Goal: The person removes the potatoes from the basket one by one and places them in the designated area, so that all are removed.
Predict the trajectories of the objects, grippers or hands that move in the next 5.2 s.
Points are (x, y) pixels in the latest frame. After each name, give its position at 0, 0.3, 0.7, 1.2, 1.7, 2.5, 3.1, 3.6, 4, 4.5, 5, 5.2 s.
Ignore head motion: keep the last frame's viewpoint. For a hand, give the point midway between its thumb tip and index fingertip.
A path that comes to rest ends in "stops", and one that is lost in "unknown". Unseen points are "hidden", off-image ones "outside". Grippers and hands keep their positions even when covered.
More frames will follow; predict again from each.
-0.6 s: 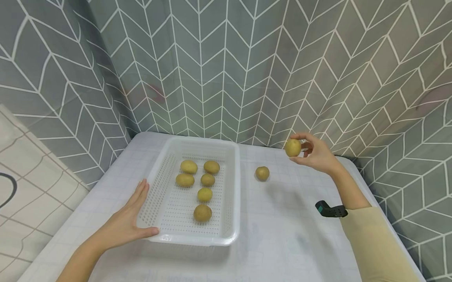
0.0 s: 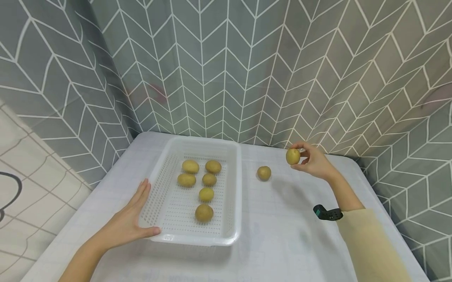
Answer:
small round yellow potato: (293, 157) (293, 159) (290, 161) (288, 164) (285, 169) (279, 174) stops
right hand: (292, 158) (292, 161) (290, 164) (287, 166) (284, 171) (277, 175) (276, 174) (283, 162) (278, 153) (269, 149) (257, 146) (253, 146)

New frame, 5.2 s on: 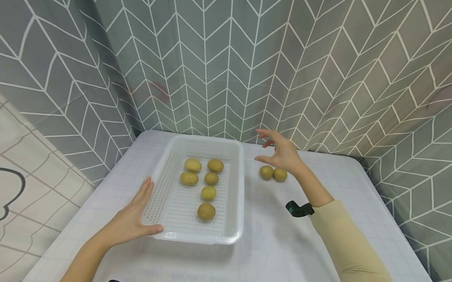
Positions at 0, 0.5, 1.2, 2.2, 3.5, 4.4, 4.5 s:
right hand: (256, 145) (251, 144) (244, 144) (219, 147) (174, 158) (179, 166) (179, 167)

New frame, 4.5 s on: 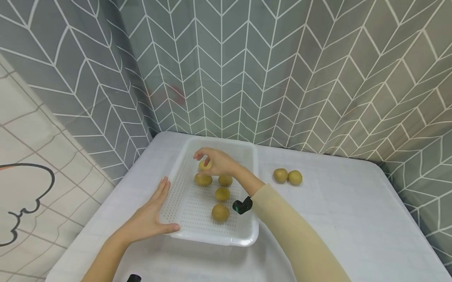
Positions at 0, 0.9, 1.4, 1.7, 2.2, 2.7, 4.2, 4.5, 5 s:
large oval yellow potato: (203, 180) (203, 180) (203, 179) (204, 181) (201, 178) (197, 162) (202, 150) (209, 147) (224, 143)
right hand: (194, 168) (197, 178) (197, 181) (199, 184) (197, 181) (192, 165) (197, 152) (204, 149) (220, 145)

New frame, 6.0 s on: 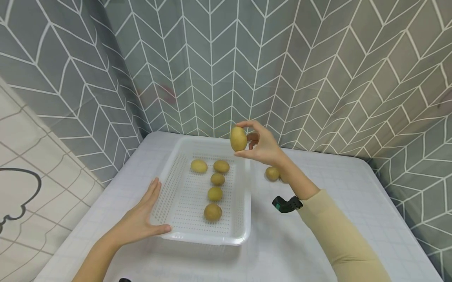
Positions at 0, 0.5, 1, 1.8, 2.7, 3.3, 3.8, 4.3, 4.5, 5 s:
large oval yellow potato: (239, 139) (247, 139) (253, 139) (264, 141) (279, 144) (289, 143) (298, 147) (304, 149) (306, 150) (309, 156)
right hand: (236, 141) (245, 140) (251, 141) (263, 143) (279, 145) (289, 145) (298, 149) (302, 151) (304, 152) (308, 157)

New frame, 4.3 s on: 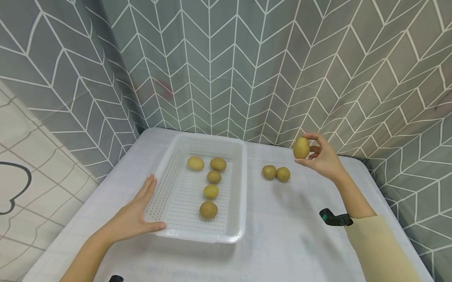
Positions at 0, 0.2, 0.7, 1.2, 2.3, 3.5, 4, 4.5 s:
large oval yellow potato: (302, 148) (304, 150) (307, 155) (310, 161) (301, 176) (296, 180) stops
right hand: (300, 150) (302, 151) (306, 156) (309, 163) (299, 177) (299, 170) (290, 164) (274, 163)

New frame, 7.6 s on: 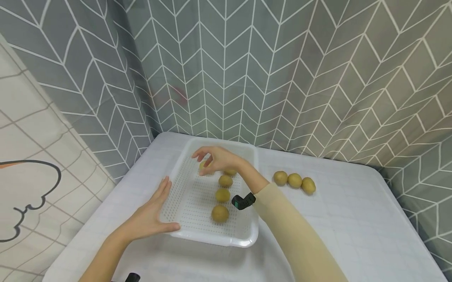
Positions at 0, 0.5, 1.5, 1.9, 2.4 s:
right hand: (194, 166) (197, 163) (202, 168) (202, 170) (203, 172)

